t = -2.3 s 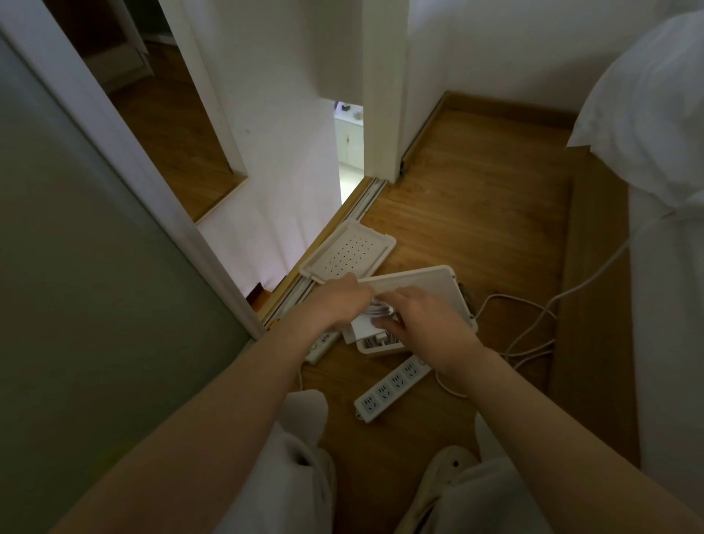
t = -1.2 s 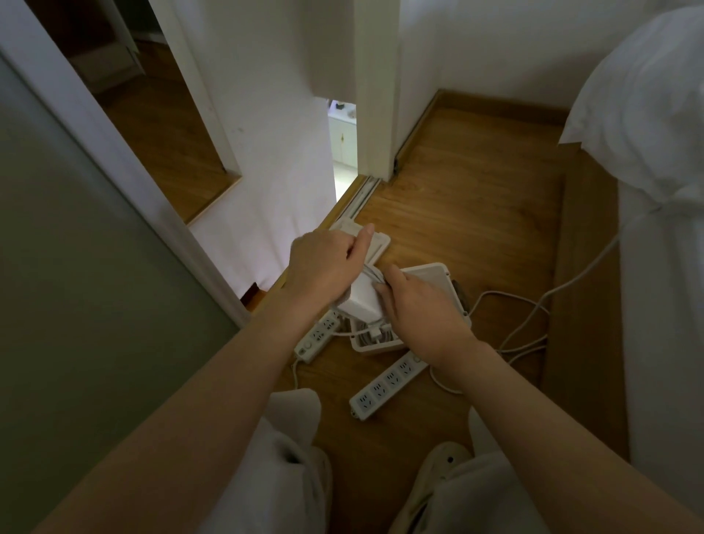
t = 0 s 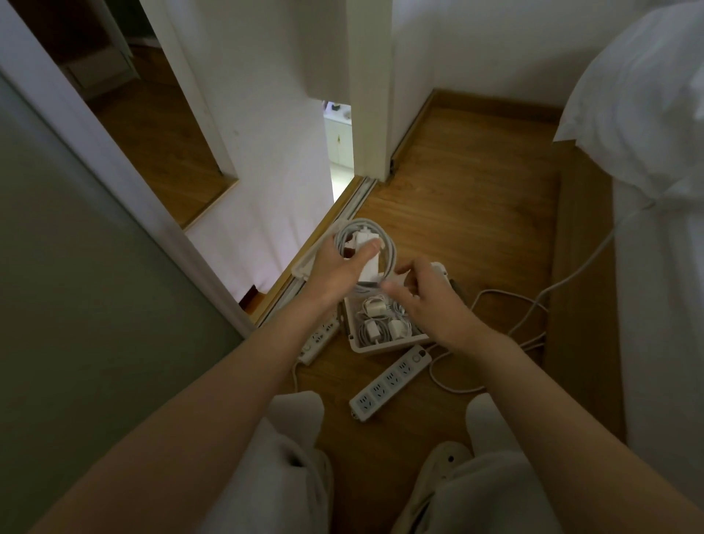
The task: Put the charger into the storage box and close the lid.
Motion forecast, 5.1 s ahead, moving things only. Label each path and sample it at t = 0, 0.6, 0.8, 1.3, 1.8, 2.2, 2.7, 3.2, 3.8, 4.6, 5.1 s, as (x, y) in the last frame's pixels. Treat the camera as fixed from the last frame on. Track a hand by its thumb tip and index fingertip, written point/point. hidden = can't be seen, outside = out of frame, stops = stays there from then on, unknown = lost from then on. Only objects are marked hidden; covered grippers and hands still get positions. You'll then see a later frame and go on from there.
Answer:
white charger with coiled cable: (366, 254) (372, 286) (371, 291) (377, 277) (375, 267) (376, 256) (362, 249) (377, 257) (394, 277) (361, 285) (375, 260)
left hand: (380, 238)/(375, 233) (393, 273)/(378, 255) (388, 284)/(376, 260) (382, 259)/(388, 252) (375, 246)/(383, 246) (371, 233)/(383, 239) (354, 224)/(380, 234) (369, 234)/(396, 246) (390, 248)/(395, 252) (371, 260)/(359, 266) (378, 238)/(380, 236)
right hand: (379, 279)/(386, 273) (435, 286)/(416, 278) (443, 267)/(427, 264) (438, 278)/(426, 279) (427, 282)/(415, 285) (423, 284)/(411, 287) (428, 263)/(417, 261) (403, 262)/(395, 262) (406, 263)/(403, 249) (446, 247)/(428, 242) (435, 271)/(423, 280)

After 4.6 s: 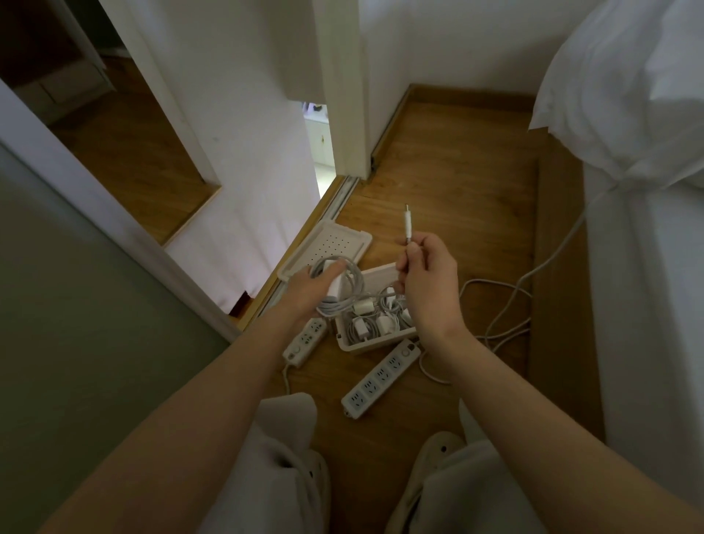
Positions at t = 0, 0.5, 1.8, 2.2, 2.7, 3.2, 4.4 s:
white charger with coiled cable: (337, 284) (349, 258) (365, 279) (367, 278) (368, 267) (384, 268) (359, 270)
left hand: (346, 258)/(337, 265) (349, 236)/(353, 234) (368, 245)/(373, 258) (366, 246)/(368, 262) (368, 242)/(371, 264) (383, 242)/(392, 246) (372, 245)/(362, 255)
right hand: (414, 240)/(395, 237) (408, 265)/(397, 275) (374, 276)/(377, 256) (383, 270)/(381, 254) (433, 233)/(418, 232) (458, 248)/(442, 250) (472, 215)/(456, 210)

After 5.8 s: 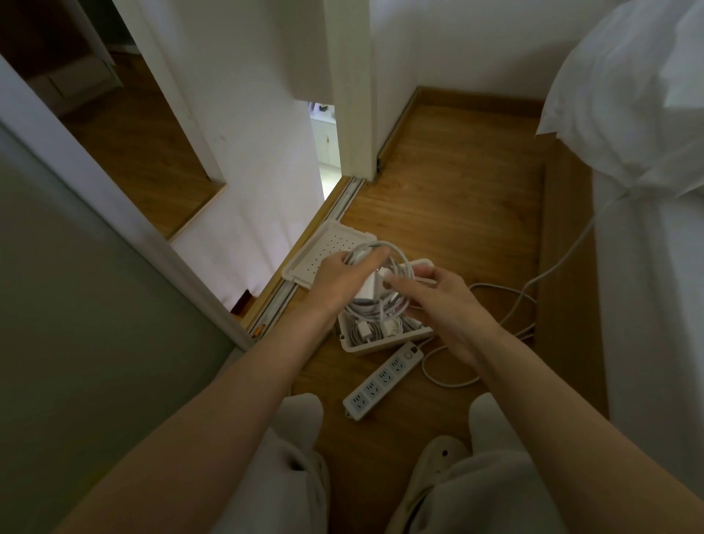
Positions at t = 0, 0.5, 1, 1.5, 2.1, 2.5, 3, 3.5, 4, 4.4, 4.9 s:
white charger with coiled cable: (376, 282) (377, 271) (372, 279) (383, 282) (366, 284) (375, 280) (380, 298) (407, 306) (419, 285) stops
left hand: (390, 246)/(381, 260) (379, 228)/(389, 257) (367, 250)/(380, 260) (384, 237)/(388, 259) (376, 243)/(378, 271) (380, 236)/(383, 253) (386, 254)/(388, 265) (400, 293)/(399, 285) (385, 345)/(388, 332) (370, 346)/(381, 334) (343, 296)/(344, 292)
right hand: (385, 279)/(390, 273) (400, 268)/(395, 239) (383, 270)/(381, 265) (393, 263)/(393, 269) (389, 273)/(381, 265) (417, 281)/(407, 283) (364, 276)/(383, 276) (387, 321)/(402, 287) (409, 296)/(430, 281) (405, 294)/(433, 278) (388, 280)/(380, 257)

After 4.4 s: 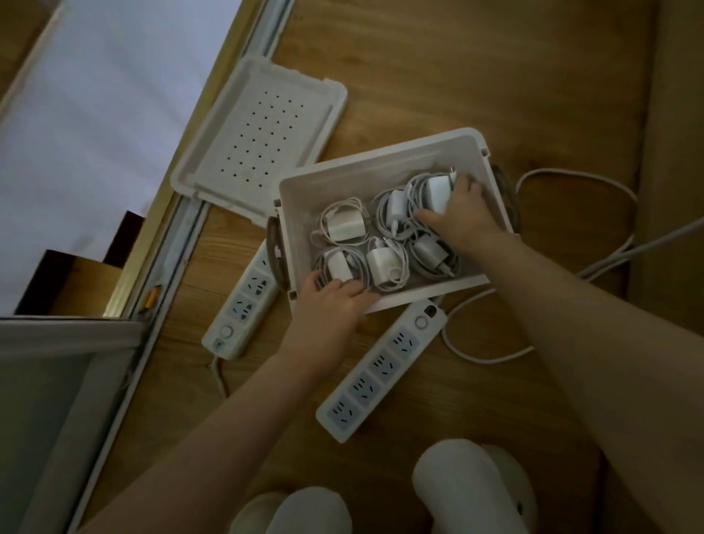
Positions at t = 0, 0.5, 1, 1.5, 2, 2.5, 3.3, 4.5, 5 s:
white perforated box lid: (261, 139) (261, 139) (261, 139) (248, 128) (350, 127) (383, 199) (392, 225) (398, 222) (387, 225)
left hand: (353, 326)/(372, 301) (286, 241)/(287, 229) (261, 242)/(277, 210) (244, 215)/(256, 189) (295, 202)/(298, 189) (286, 279)/(290, 279) (284, 242)/(295, 234) (406, 242)/(408, 206) (417, 250)/(420, 220)
right hand: (413, 212)/(464, 172) (379, 190)/(359, 137) (348, 194)/(324, 154) (345, 198)/(322, 149) (375, 160)/(344, 115) (372, 304)/(345, 278) (382, 231)/(400, 181) (439, 223)/(461, 180) (505, 221)/(525, 189)

